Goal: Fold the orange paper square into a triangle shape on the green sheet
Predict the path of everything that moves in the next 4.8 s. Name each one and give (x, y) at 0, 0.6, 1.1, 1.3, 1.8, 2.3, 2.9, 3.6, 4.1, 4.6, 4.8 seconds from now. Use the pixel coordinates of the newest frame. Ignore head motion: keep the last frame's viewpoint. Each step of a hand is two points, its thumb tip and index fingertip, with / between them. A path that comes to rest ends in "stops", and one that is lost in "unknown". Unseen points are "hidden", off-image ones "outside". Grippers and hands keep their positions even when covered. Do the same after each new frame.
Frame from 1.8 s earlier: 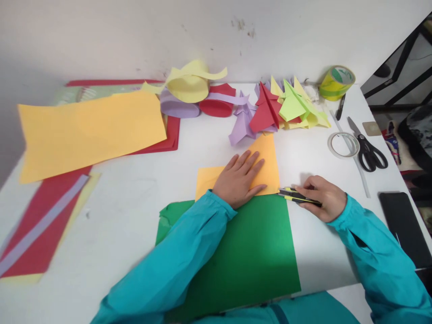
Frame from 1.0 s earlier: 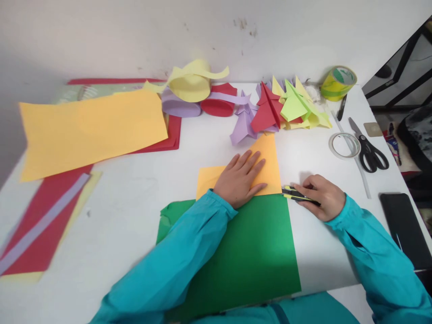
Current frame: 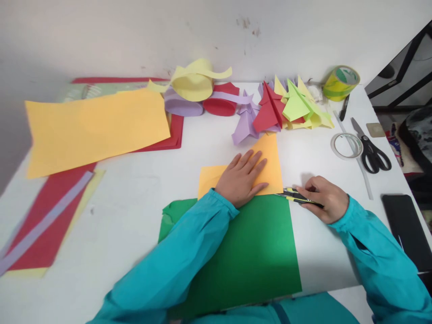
black and yellow utility knife: (300, 197) (299, 198) (297, 198) (297, 198) (295, 198) (295, 198) (292, 199) (288, 200) (296, 199) (290, 200) (290, 200)
right hand: (303, 202)/(293, 189) (301, 202)/(291, 189) (299, 202)/(290, 189) (299, 203)/(290, 189) (297, 203)/(288, 189) (299, 203)/(289, 190) (295, 204)/(286, 191) (292, 206)/(284, 192) (298, 202)/(288, 189) (294, 204)/(287, 194) (294, 205)/(287, 195)

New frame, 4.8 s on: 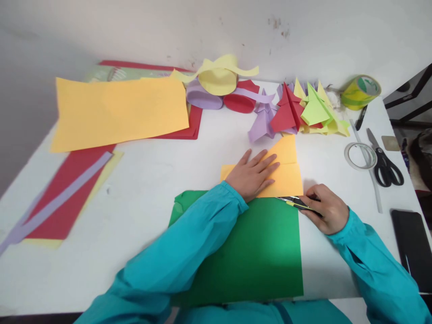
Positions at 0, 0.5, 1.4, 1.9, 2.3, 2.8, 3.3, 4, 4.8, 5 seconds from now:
black and yellow utility knife: (299, 203) (298, 204) (295, 205) (298, 204) (297, 204) (297, 204) (292, 204) (289, 206) stops
left hand: (273, 180)/(279, 164) (273, 179)/(278, 164) (273, 179)/(279, 164) (278, 178)/(282, 163) (264, 182)/(273, 167) stops
right hand: (303, 209)/(296, 198) (303, 210)/(295, 198) (300, 211)/(293, 199) (302, 210)/(296, 198) (301, 209)/(294, 198) (301, 210)/(292, 199) (297, 211)/(290, 199) (294, 211)/(286, 197) (290, 213)/(283, 198) (291, 214)/(283, 199)

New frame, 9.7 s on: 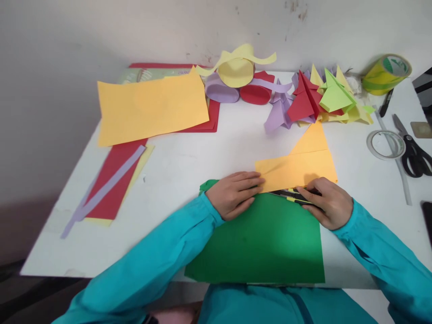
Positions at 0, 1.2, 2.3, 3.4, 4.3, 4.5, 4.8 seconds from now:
folded orange paper: (303, 165) (290, 174) (277, 193) (247, 181) (242, 172) stops
black and yellow utility knife: (298, 197) (318, 196) (332, 176) (340, 179) (313, 201) (315, 199) (312, 196)
left hand: (251, 200)/(265, 192) (261, 220)/(267, 205) (269, 247)/(276, 219) (275, 239)/(284, 194) (273, 195)/(275, 176) (269, 197)/(280, 179) (263, 194)/(285, 186)
right hand: (305, 204)/(296, 189) (323, 202)/(312, 185) (337, 185)/(334, 170) (352, 185)/(335, 173) (320, 208)/(313, 196) (320, 205)/(314, 191) (316, 202)/(314, 187)

